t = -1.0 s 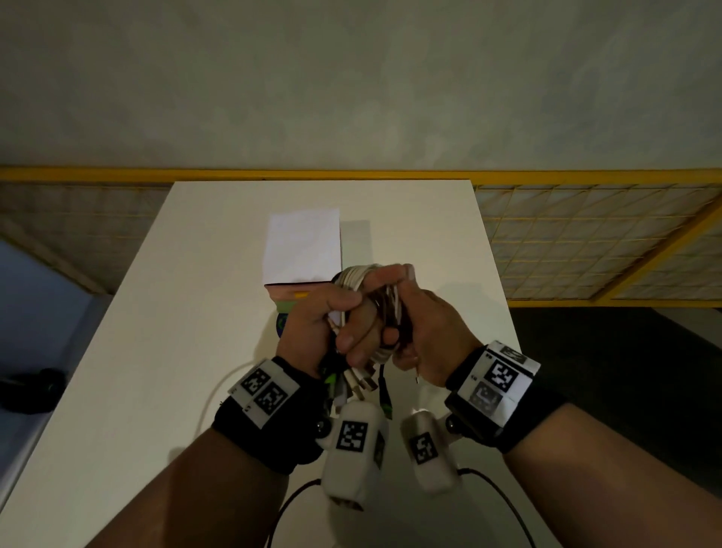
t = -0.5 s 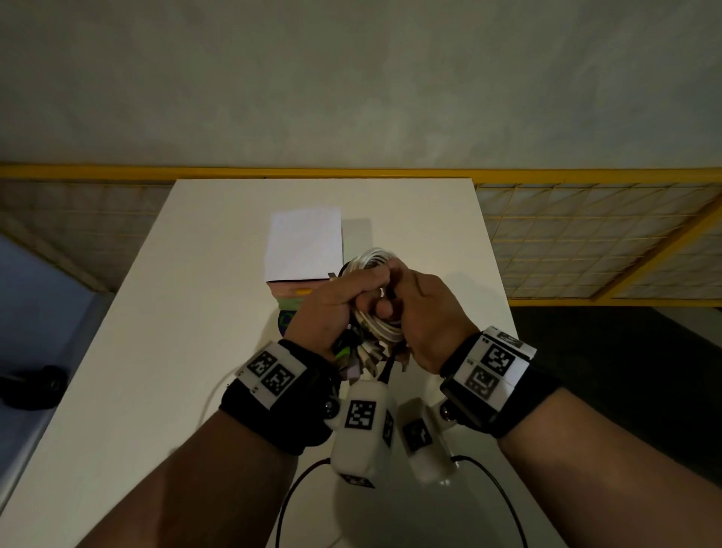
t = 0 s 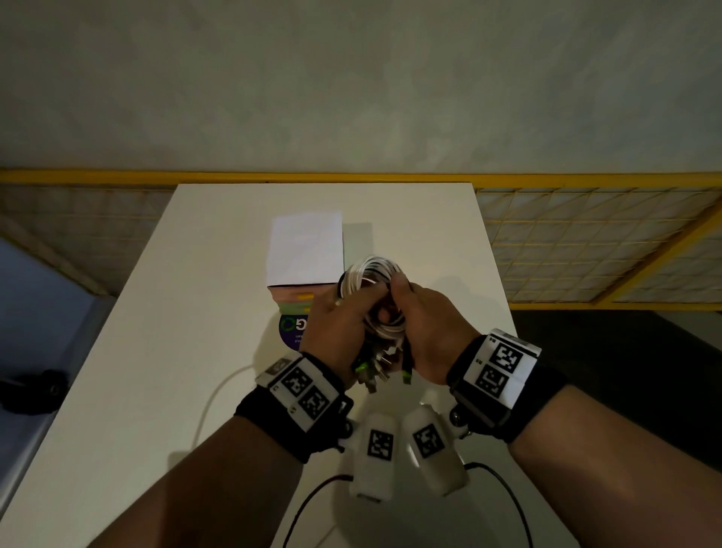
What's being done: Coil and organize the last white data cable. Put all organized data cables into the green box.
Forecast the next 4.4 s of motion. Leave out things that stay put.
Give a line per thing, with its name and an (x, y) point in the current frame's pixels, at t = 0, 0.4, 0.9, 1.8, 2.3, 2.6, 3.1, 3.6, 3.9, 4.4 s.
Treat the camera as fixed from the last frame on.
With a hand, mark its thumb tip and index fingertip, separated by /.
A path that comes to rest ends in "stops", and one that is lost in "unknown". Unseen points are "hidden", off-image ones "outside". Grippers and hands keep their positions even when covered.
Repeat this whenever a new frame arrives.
coiled bundle of white and black data cables: (376, 311) (383, 304) (396, 297) (353, 300) (388, 294) (382, 293) (368, 301) (366, 299) (363, 299) (349, 307)
green box drawer: (296, 307) (296, 307) (296, 307) (296, 307) (310, 306) (307, 306) (305, 314) (318, 318) (314, 332) (312, 333)
left hand: (386, 285)/(393, 301) (362, 266)/(398, 291) (381, 290)/(409, 295) (339, 291)/(359, 301) (310, 313)/(309, 311) (309, 321)/(298, 321) (304, 333)/(293, 344) (301, 319)/(297, 305) (304, 323)/(298, 301) (301, 335)/(293, 311)
right hand: (396, 270)/(367, 298) (355, 331)/(360, 285) (381, 318)/(387, 287) (335, 320)/(341, 294) (367, 313)/(378, 293) (362, 313)/(371, 289) (348, 321)/(356, 300) (347, 320)/(353, 309) (342, 320)/(350, 308) (329, 326)/(336, 315)

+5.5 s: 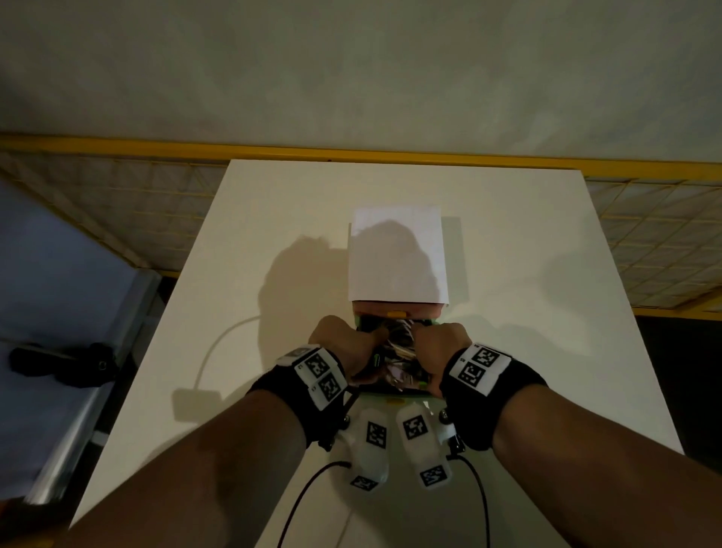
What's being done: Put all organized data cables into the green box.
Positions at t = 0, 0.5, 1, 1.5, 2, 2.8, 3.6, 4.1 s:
coiled bundle of white and black data cables: (399, 351) (397, 350) (397, 348) (396, 347) (398, 351) (395, 337) stops
green box drawer: (395, 359) (395, 359) (395, 359) (395, 359) (395, 359) (396, 361) (397, 346) (396, 330)
left hand: (392, 322)/(369, 351) (380, 330)/(368, 359) (380, 344)/(375, 359) (396, 351)/(389, 364) (378, 355)/(380, 337) (378, 400)/(375, 350) (374, 372)/(352, 305) (375, 340)/(356, 295)
right hand: (406, 352)/(414, 337) (403, 337)/(401, 346) (414, 360)/(411, 355) (416, 368)/(415, 349) (414, 358)/(414, 358) (427, 406)/(423, 352) (418, 377)/(430, 327) (419, 343)/(440, 286)

